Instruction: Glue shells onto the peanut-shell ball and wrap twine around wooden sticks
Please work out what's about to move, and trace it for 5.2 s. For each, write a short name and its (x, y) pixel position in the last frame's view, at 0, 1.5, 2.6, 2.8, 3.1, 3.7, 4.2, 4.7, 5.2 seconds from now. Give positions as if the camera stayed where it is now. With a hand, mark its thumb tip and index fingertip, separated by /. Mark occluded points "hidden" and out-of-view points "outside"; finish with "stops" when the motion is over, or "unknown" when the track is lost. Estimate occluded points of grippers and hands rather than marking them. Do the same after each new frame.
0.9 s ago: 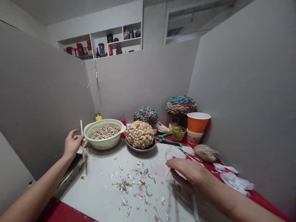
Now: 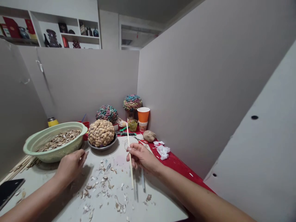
pale wooden stick: (130, 155) (128, 171) (117, 161) (125, 149) (129, 143) (119, 149) (103, 171) (104, 177) (105, 177)
left hand: (87, 155)/(83, 161) (119, 144)/(119, 140) (123, 153)/(126, 152) (119, 150)/(123, 148) (117, 143)/(120, 140) (105, 132)/(106, 132) (113, 139)/(116, 139) (119, 146)/(121, 148) (121, 149)/(122, 150)
right hand: (126, 147)/(129, 151) (128, 185)/(133, 184) (142, 139)/(146, 145) (150, 138)/(155, 145) (155, 140)/(160, 148) (140, 161)/(142, 176) (142, 140)/(142, 142) (123, 140)/(124, 137) (147, 109)/(146, 111)

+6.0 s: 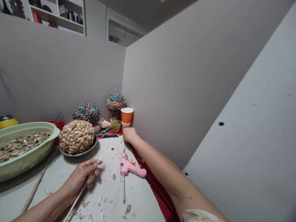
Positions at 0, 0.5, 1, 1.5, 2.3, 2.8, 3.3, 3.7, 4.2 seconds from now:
pale wooden stick: (82, 190) (84, 187) (83, 189) (83, 189) (81, 192) (78, 196) (80, 194) (77, 190) (85, 181)
red-handled scissors: hidden hidden (125, 129) (116, 139) stops
right hand: (122, 136)/(123, 132) (124, 127)/(124, 124) (130, 121)/(130, 119) (120, 128)/(120, 127) (138, 94)/(135, 101) (145, 71)/(142, 81) (154, 23)/(151, 43) (123, 92)/(126, 101) (105, 165)/(107, 170)

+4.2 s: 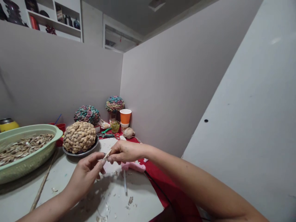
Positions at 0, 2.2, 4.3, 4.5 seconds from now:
right hand: (109, 161)/(111, 165) (128, 132)/(127, 129) (127, 136)/(126, 134) (128, 135)/(126, 130)

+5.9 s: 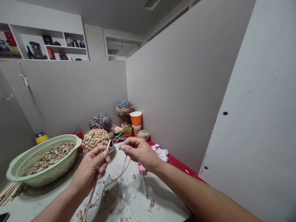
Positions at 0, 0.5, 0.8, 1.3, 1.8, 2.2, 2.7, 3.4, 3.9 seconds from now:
pale wooden stick: (96, 183) (97, 183) (101, 185) (110, 184) (111, 188) (108, 195) (110, 195) (106, 198) (117, 189)
left hand: (109, 151)/(108, 150) (109, 148)/(110, 149) (113, 151)/(112, 152) (122, 160)/(120, 162) (125, 165)/(126, 163) (128, 169)/(128, 167) (128, 166)/(125, 168) (127, 165)/(125, 165) (133, 174)/(131, 176)
right hand: (119, 146)/(122, 150) (124, 142)/(123, 146) (123, 157)/(122, 159) (124, 156)/(123, 160) (129, 160)/(128, 161) (129, 159)/(131, 163) (130, 162)/(130, 167) (133, 165)/(131, 169) (130, 166)/(137, 171)

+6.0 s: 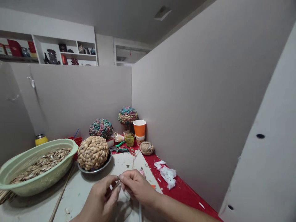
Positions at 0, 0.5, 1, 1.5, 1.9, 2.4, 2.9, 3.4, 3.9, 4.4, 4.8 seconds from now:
pale wooden stick: (114, 187) (106, 208) (108, 214) (118, 191) (117, 187) (115, 189) (124, 214) (122, 219) (121, 214) (113, 199) (116, 191)
left hand: (120, 186)/(121, 185) (121, 185)/(124, 198) (120, 185)/(128, 210) (123, 187)/(125, 204) (119, 188)/(121, 197) (118, 185)/(121, 183) (115, 173)/(115, 162) (109, 175)/(115, 168) (117, 182)/(111, 193) (112, 173)/(113, 184) (105, 165)/(107, 175)
right hand: (118, 174)/(123, 191) (122, 181)/(127, 193) (122, 187)/(127, 201) (122, 182)/(126, 197) (120, 177)/(124, 191) (121, 175)/(129, 188) (123, 176)/(120, 193) (122, 184)/(109, 183) (120, 185)/(109, 175) (120, 181)/(112, 170) (109, 197)/(116, 198)

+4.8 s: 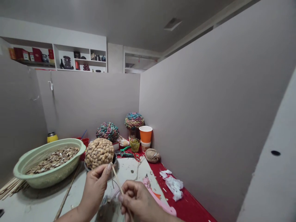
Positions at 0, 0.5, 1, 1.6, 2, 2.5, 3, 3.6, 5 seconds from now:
pale wooden stick: (122, 192) (127, 179) (126, 181) (125, 182) (125, 183) (126, 183) (127, 189) (131, 185) (126, 182)
left hand: (113, 166)/(114, 176) (111, 163)/(113, 161) (111, 165)/(115, 165) (108, 165)/(109, 170) (108, 166)/(113, 166) (110, 166)/(112, 169) (108, 169)/(111, 171) (106, 155)/(102, 159) (102, 165)/(106, 160)
right hand: (116, 197)/(122, 199) (126, 180)/(128, 193) (127, 184)/(127, 194) (124, 185)/(130, 192) (127, 184)/(128, 193) (124, 187)/(127, 191) (130, 185)/(127, 201) (133, 172)/(126, 197) (129, 186)/(123, 197)

